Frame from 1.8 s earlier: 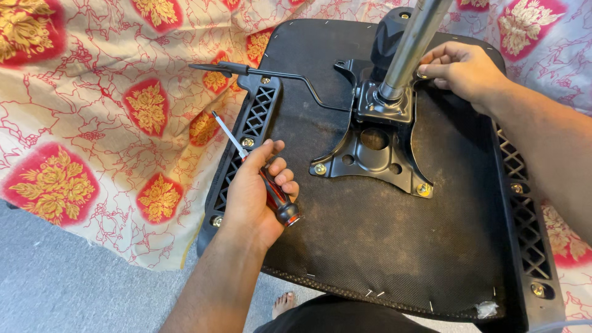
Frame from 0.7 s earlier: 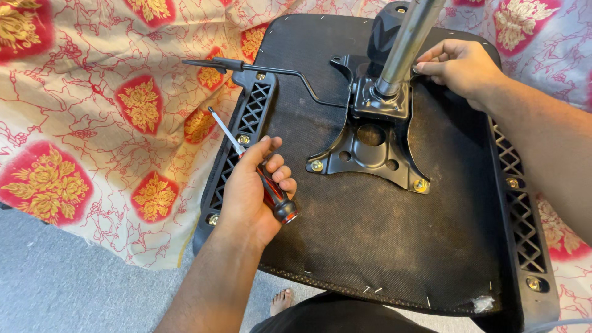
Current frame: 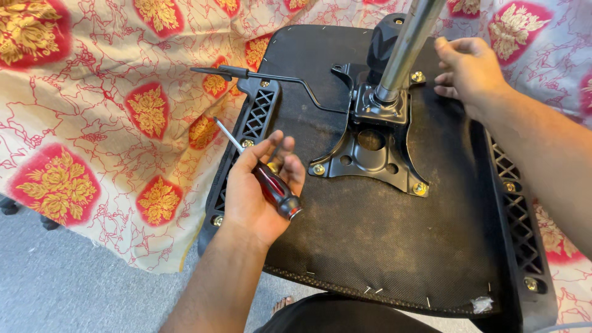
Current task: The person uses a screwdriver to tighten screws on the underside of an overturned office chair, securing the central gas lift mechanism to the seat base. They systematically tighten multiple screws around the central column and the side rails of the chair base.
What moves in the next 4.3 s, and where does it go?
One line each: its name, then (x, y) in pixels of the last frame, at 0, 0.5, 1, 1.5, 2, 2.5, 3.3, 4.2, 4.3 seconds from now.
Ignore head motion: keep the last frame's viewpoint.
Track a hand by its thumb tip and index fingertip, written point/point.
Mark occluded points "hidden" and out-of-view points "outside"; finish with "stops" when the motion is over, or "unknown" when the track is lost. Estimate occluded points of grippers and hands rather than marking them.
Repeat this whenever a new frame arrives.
red and black screwdriver: (260, 170) (291, 162) (287, 175) (307, 187) (284, 165) (293, 204) (480, 183) (468, 176) (468, 176)
brass screw with washer: (274, 167) (315, 159) (334, 167) (351, 171) hidden hidden (351, 21) (337, 73) (338, 73)
left hand: (266, 141)/(278, 135) (290, 132)/(320, 105) (300, 154)/(321, 136) (343, 179)/(348, 165) (325, 155)/(318, 155) (291, 115)/(287, 112) (353, 8)/(348, 22) (338, 60)/(337, 66) (340, 63)/(336, 67)
right hand: (439, 42)/(447, 49) (331, 161)/(320, 144) (342, 165)/(340, 156) (356, 171)/(349, 170) (311, 210)/(306, 186) (316, 263)/(304, 210) (494, 219)/(498, 203) (483, 203)/(485, 192) (483, 203)/(484, 193)

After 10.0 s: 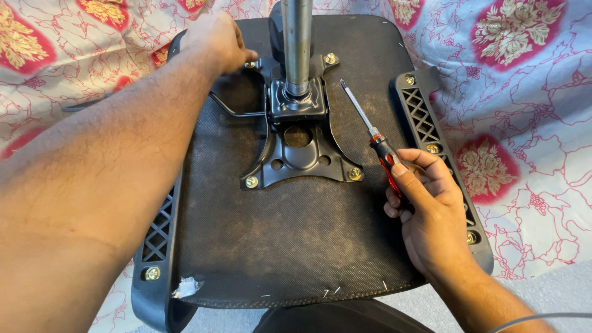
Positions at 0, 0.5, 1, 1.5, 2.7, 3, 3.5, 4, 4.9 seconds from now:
red and black screwdriver: (380, 146) (380, 146) (381, 146) (380, 145) (383, 146) (382, 146) (381, 145) (408, 99) outside
brass screw with washer: (251, 64) (251, 63) (251, 64) hidden (253, 63) (254, 64) hidden hidden (238, 60)
left hand: (249, 62)/(239, 54) (250, 66)/(257, 56) (249, 62)/(241, 52) (247, 63)/(248, 55) (248, 59)/(256, 52) (248, 59)/(253, 53) (247, 60)/(243, 50) (265, 58)/(267, 25) outside
right hand: (401, 170)/(400, 157) (400, 169)/(399, 157) (401, 169)/(399, 157) (400, 169)/(401, 157) (403, 170)/(402, 157) (402, 169)/(402, 157) (398, 171)/(400, 158) (437, 117)/(448, 102) outside

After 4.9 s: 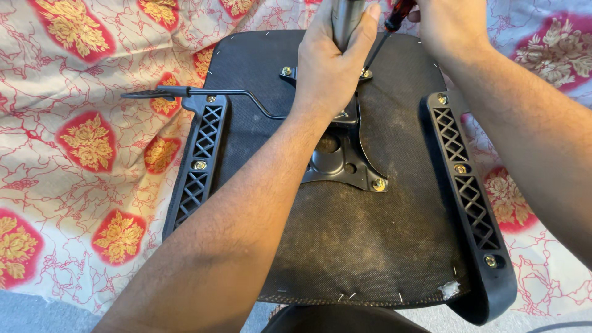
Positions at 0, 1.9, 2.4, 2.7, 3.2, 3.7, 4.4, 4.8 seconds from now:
red and black screwdriver: (393, 22) (386, 24) outside (394, 11) (392, 11) (385, 14) (383, 22) (386, 16)
left hand: (374, 14)/(366, 15) (379, 17)/outside (383, 24)/(374, 16) (381, 27)/(371, 18) (379, 29)/(368, 22) (377, 52)/(368, 61) (228, 37)/(273, 11) (257, 111)/(245, 92)

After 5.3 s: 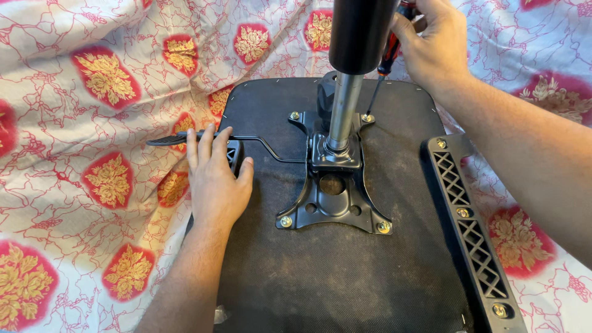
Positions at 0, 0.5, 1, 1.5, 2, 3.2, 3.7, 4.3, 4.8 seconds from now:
red and black screwdriver: (386, 65) (379, 68) (383, 64) (384, 65) (381, 68) (383, 71) (382, 71) (377, 75) (381, 70)
right hand: (396, 19)/(396, 7) (383, 20)/(381, 9) (387, 22)/(384, 4) (385, 17)/(383, 5) (386, 21)/(384, 8) (380, 21)/(383, 29) (378, 30)/(382, 30) (368, 30)/(373, 28) (381, 27)/(387, 19)

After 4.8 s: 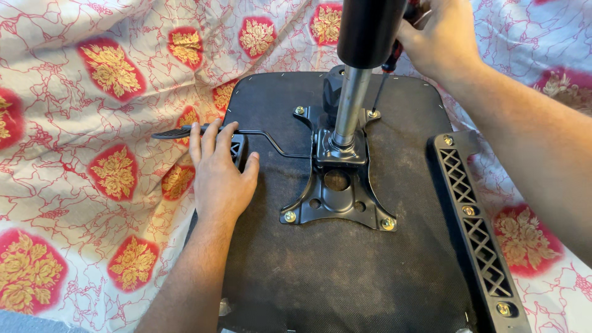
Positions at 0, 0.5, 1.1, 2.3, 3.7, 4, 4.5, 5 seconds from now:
red and black screwdriver: (390, 63) (384, 68) (388, 63) (391, 62) hidden (311, 55) (306, 56) (304, 54)
right hand: (392, 18)/(398, 10) (392, 10)/(387, 23) (393, 6)/(391, 17) (388, 31)/(391, 10) (364, 15)/(368, 9) (310, 22)/(315, 19) (301, 24)/(304, 21) (294, 15)/(305, 11)

